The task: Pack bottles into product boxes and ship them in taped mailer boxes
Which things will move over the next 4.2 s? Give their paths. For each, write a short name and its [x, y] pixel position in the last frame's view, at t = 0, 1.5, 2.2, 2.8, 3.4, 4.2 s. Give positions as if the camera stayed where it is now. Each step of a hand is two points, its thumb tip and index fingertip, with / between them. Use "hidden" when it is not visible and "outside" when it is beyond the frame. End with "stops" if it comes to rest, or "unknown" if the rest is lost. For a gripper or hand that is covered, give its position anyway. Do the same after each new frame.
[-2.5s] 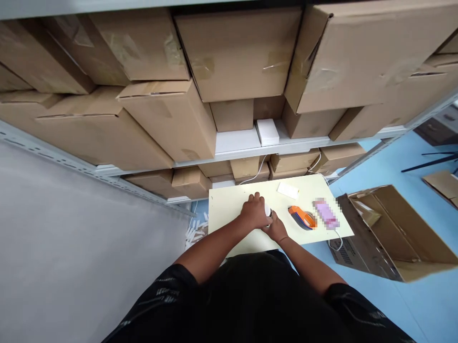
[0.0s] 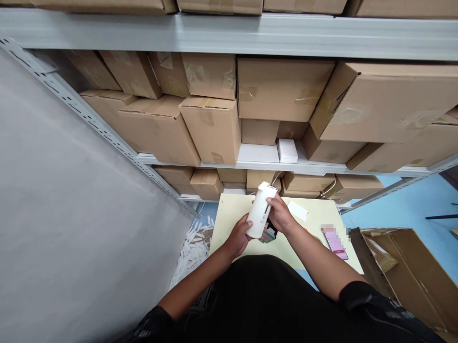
white bottle with silver lid: [260, 211] [299, 213] [285, 216] [272, 225] hidden hidden
green product box: [268, 233] [270, 229] [272, 229] stops
left hand: [254, 221]/[259, 214] [273, 225]/[274, 221] [272, 235]/[271, 217] [272, 237]/[269, 215] [270, 234]/[273, 219] [270, 235]/[272, 222]
right hand: [265, 197]/[263, 192] [302, 204]/[309, 197] [286, 215]/[295, 203] [272, 237]/[275, 217] [280, 234]/[282, 227] [279, 244]/[277, 232]

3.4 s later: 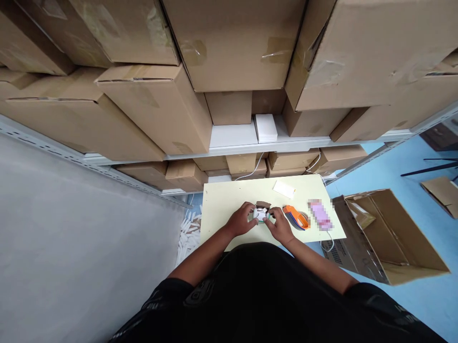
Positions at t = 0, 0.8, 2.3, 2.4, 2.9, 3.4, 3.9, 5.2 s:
green product box: [260, 215] [259, 214] [217, 188] stops
left hand: [256, 222]/[257, 206] [256, 222]/[257, 209] [216, 199]/[212, 188] [215, 198]/[211, 188] [215, 250]/[214, 247] outside outside unknown
right hand: [266, 220]/[268, 212] [266, 228]/[265, 216] [219, 197]/[220, 188] [219, 196]/[220, 188] [243, 221]/[242, 216] [227, 284]/[224, 274] outside unknown

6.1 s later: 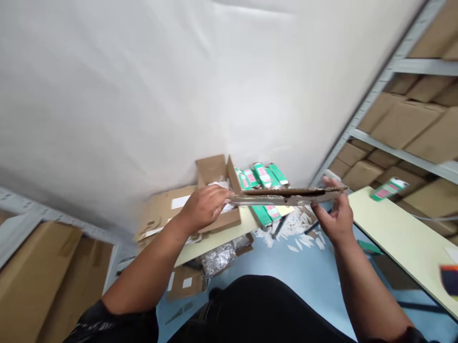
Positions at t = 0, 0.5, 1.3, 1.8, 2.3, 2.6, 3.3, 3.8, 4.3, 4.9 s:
brown cardboard mailer box: [285, 196] [391, 218] [436, 213] [454, 217] [428, 215] [431, 213] [432, 215] [439, 218] stops
orange and blue tape dispenser: [449, 280] [449, 280] [449, 280] [449, 280] [449, 280] [449, 280] [449, 280] [449, 280] [449, 280] [457, 265]
right hand: [310, 203]/[324, 184] [452, 251]/[450, 249] outside outside outside/[450, 231] [457, 230]/outside [449, 230]/outside outside outside outside

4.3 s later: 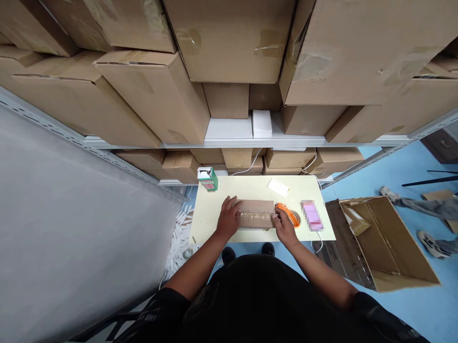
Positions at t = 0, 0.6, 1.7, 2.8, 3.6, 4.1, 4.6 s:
brown cardboard mailer box: [255, 214] [257, 215] [244, 222] [246, 219] [252, 218] [257, 214] [260, 212]
orange and blue tape dispenser: [289, 214] [287, 211] [254, 211] [253, 211] [256, 211] [266, 206] [310, 208]
left hand: [239, 210]/[243, 203] [242, 213]/[248, 208] [234, 204]/[237, 208] [236, 207]/[235, 209] [230, 216]/[228, 201] [248, 224]/[240, 200] [248, 222]/[242, 200]
right hand: [276, 215]/[274, 210] [289, 215]/[291, 218] [252, 208]/[263, 214] [250, 207]/[263, 212] [252, 207]/[264, 211] [263, 202]/[277, 208] [308, 204]/[320, 210]

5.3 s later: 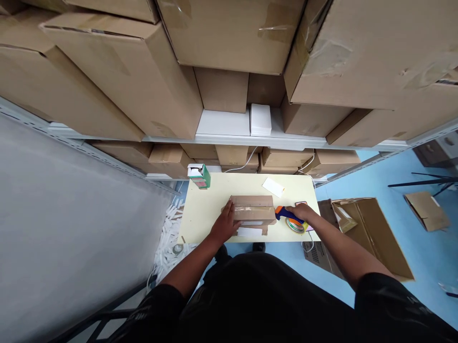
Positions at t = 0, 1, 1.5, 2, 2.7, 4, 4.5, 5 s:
brown cardboard mailer box: [253, 212] [248, 213] [244, 207] [246, 205] [242, 218] outside outside outside
orange and blue tape dispenser: [291, 217] [286, 209] stops
left hand: [241, 222]/[236, 202] [231, 207]/[229, 206] [225, 216]/[224, 209] [222, 205]/[223, 207] [226, 225]/[223, 218] outside unknown
right hand: [283, 208]/[293, 216] [269, 203]/[269, 209] [266, 210]/[262, 215] [270, 204]/[264, 206] [264, 219]/[265, 213] [211, 299]/[203, 278] unknown

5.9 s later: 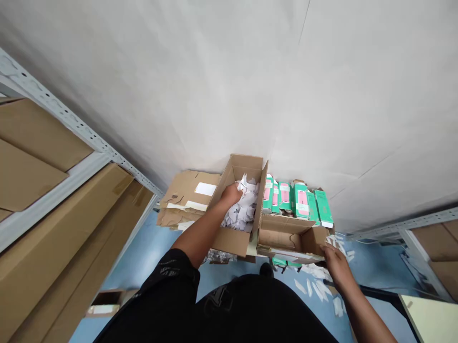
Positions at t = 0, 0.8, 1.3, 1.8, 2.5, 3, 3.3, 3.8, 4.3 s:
brown cardboard mailer box: [292, 239] [318, 277] outside outside outside outside outside outside outside
handful of white paper scraps: hidden [298, 262] [416, 336] outside outside outside hidden hidden hidden
right hand: [321, 245]/[314, 245] [353, 298]/[344, 299] outside outside outside outside outside outside outside

